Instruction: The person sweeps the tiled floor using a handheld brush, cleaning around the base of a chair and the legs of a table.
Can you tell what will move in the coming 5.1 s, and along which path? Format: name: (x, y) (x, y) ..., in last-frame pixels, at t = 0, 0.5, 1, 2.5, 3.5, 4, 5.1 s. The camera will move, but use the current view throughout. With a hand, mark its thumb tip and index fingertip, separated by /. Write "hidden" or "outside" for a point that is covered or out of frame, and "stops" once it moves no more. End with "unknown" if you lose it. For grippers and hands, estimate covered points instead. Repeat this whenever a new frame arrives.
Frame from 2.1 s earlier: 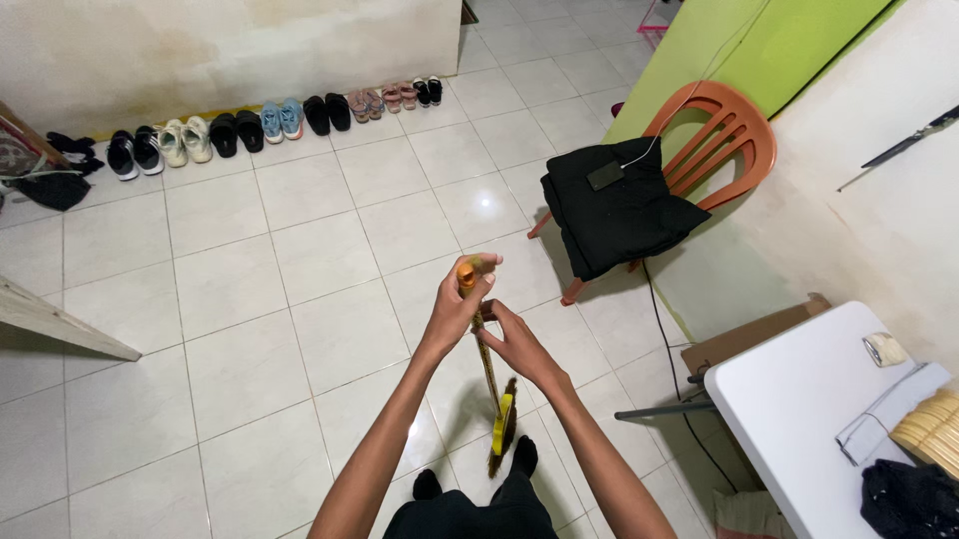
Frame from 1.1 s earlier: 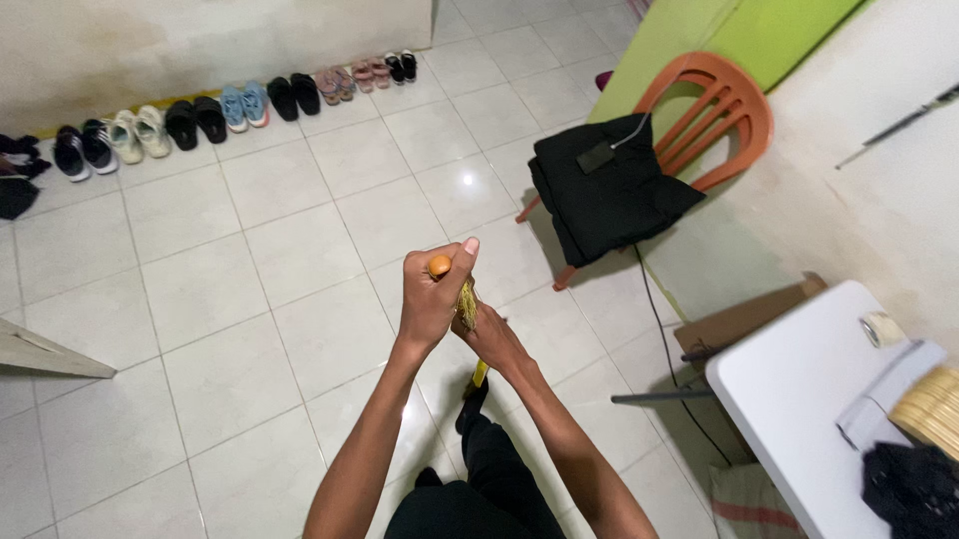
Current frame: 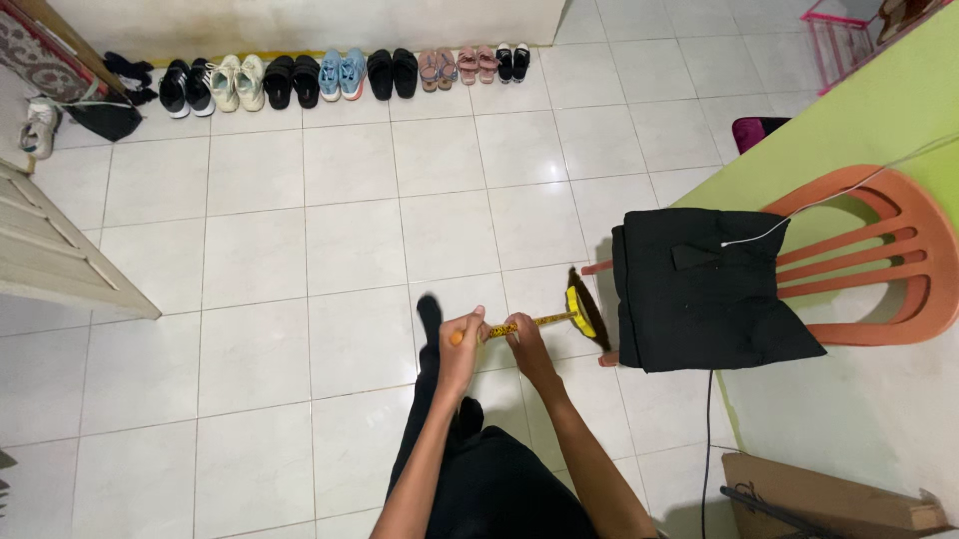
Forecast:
broom with yellow head and orange-tipped handle: (524, 323) (499, 314) (482, 293) (515, 286) (499, 297) (510, 281) (448, 324)
left hand: (479, 306)/(484, 341) (466, 276)/(460, 320) (457, 250)/(456, 299) (486, 277)/(496, 313) (496, 251)/(483, 300) (494, 266)/(490, 303) (396, 286)/(414, 337)
right hand: (507, 334)/(508, 325) (483, 318)/(479, 313) (482, 307)/(482, 298) (501, 294)/(499, 287) (484, 302)/(483, 299) (499, 293)/(495, 284) (454, 333)/(456, 331)

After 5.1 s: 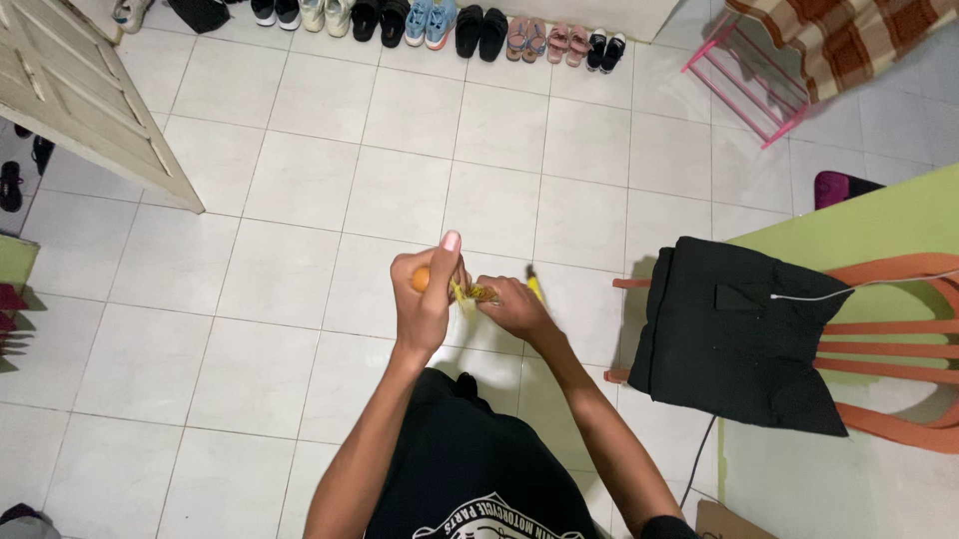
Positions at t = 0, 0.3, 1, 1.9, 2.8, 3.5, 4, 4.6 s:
broom with yellow head and orange-tipped handle: (482, 293) (527, 295) (529, 312) (548, 322) (499, 315) (521, 338) (508, 313) (566, 323)
left hand: (449, 243)/(452, 299) (497, 244)/(492, 294) (537, 273)/(507, 324) (530, 262)/(506, 306) (504, 251)/(474, 305) (527, 270)/(488, 303) (540, 261)/(499, 305) (609, 248)/(569, 273)
right hand: (482, 303)/(484, 301) (522, 304)/(527, 296) (526, 321)/(524, 319) (544, 331)/(547, 323) (494, 329)/(497, 324) (516, 350)/(521, 335) (496, 324)/(492, 316) (548, 341)/(560, 334)

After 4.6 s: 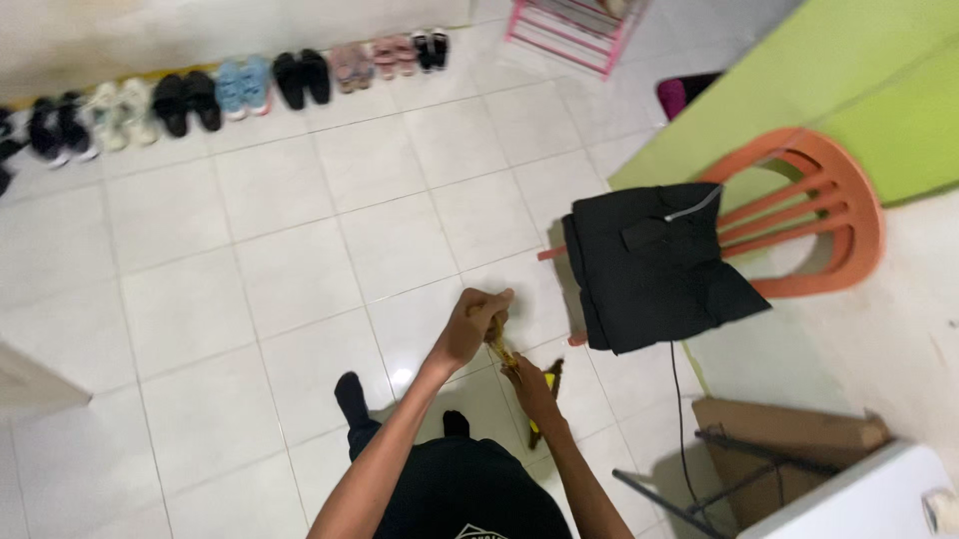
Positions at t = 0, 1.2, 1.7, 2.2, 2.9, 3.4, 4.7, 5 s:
broom with yellow head and orange-tipped handle: (508, 358) (457, 308) (463, 301) (440, 292) (413, 322) (359, 293) (355, 280) (378, 277)
left hand: (508, 293)/(484, 331) (456, 240)/(421, 266) (482, 247)/(436, 268) (447, 225)/(398, 257) (408, 267)/(372, 301) (331, 223)/(284, 260) (333, 227)/(301, 277) (320, 209)/(302, 262)
right hand: (504, 369)/(511, 356) (463, 328)/(471, 327) (455, 318)/(459, 315) (445, 312)/(455, 299) (420, 339)/(427, 326) (379, 311)/(389, 306) (376, 291)/(376, 303) (406, 297)/(415, 283)

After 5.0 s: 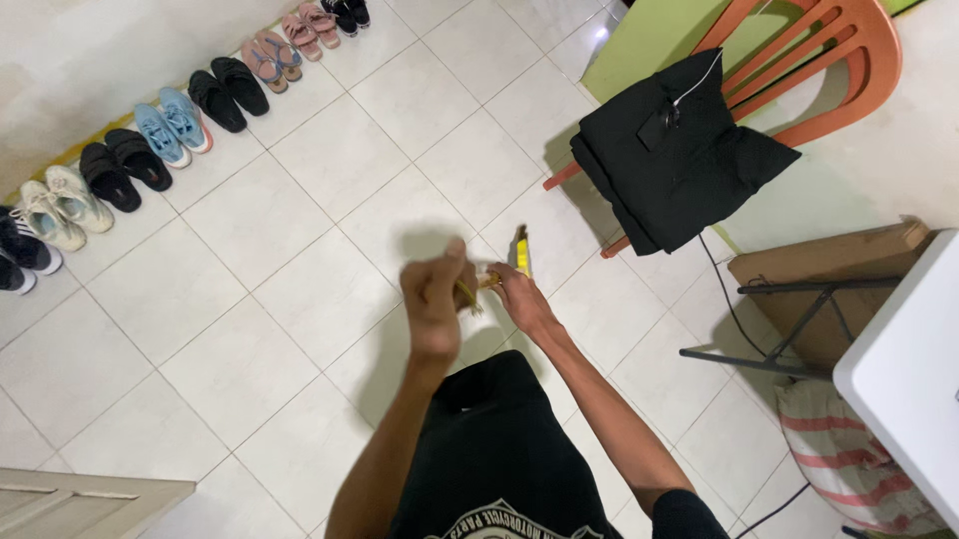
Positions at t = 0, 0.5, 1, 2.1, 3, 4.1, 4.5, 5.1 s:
broom with yellow head and orange-tipped handle: (485, 281) (553, 206) (560, 179) (510, 136) (545, 76) (491, 80) (514, 86) (497, 116)
left hand: (453, 247)/(454, 306) (530, 193)/(544, 229) (546, 138)/(561, 187) (467, 152)/(494, 191) (520, 39)/(534, 80) outside/(508, 52) (496, 36)/(519, 81) (487, 35)/(503, 82)
right hand: (492, 285)/(491, 269) (555, 214)/(547, 204) (547, 198)/(541, 190) (511, 151)/(500, 142) (552, 111)/(543, 99) (483, 125)/(471, 124) (512, 112)/(506, 106) (492, 153)/(483, 149)

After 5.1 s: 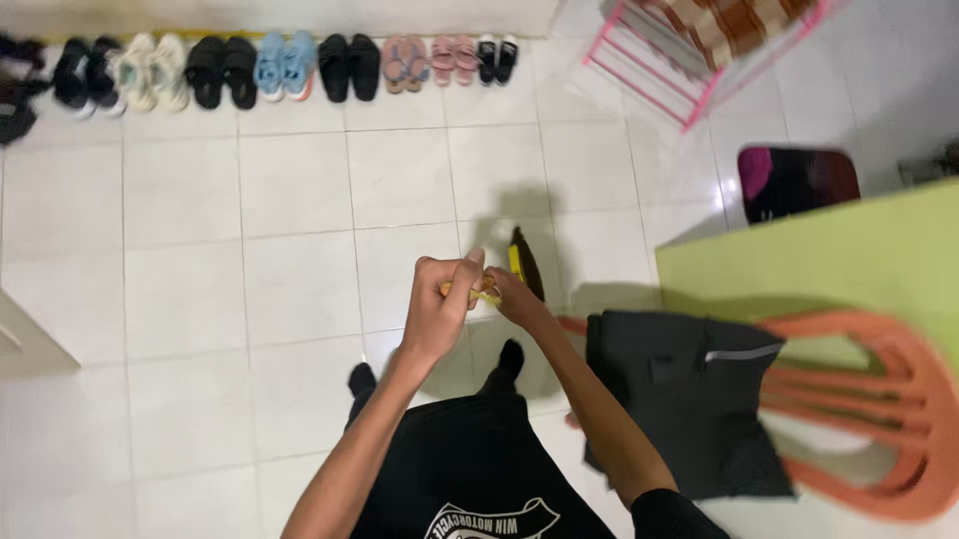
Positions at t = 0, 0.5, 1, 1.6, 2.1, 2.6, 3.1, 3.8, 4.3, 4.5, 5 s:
broom with yellow head and orange-tipped handle: (491, 286) (410, 342) (328, 401) (403, 526) (406, 496) (395, 416) (471, 447) (397, 454) (404, 420) (401, 434) (397, 498)
left hand: (476, 253)/(470, 299) (374, 333)/(340, 372) (253, 388)/(237, 433) outside outside (409, 472)/(351, 443) (393, 432)/(452, 399) (400, 426)/(418, 429) (407, 412)/(419, 412) (408, 427)/(415, 430) (398, 480)/(413, 483)
right hand: (491, 292)/(485, 283) (408, 325)/(410, 315) (353, 376)/(348, 362) (409, 490)/(423, 485) (406, 455)/(416, 449) (401, 388)/(410, 376) (448, 420)/(453, 419) (407, 525)/(374, 517) (415, 468)/(374, 467) (414, 482)/(369, 488) outside

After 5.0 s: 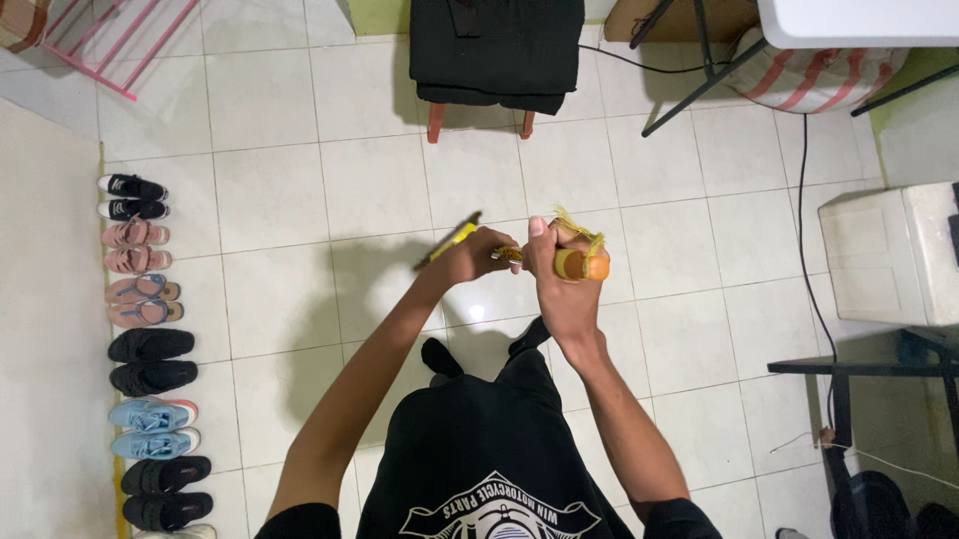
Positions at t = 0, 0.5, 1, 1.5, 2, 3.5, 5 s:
broom with yellow head and orange-tipped handle: (508, 255) (512, 245) (540, 237) (637, 87) (663, 15) (559, 2) outside
left hand: (514, 267)/(516, 252) (511, 256)/(513, 240) (541, 247)/(547, 238) (620, 119)/(620, 103) (633, 57)/(636, 44) (547, 43)/(557, 22) outside
right hand: (536, 223)/(538, 267) (537, 227)/(538, 266) (576, 213)/(575, 255) (696, 17)/(696, 70) outside outside/(570, 11) outside

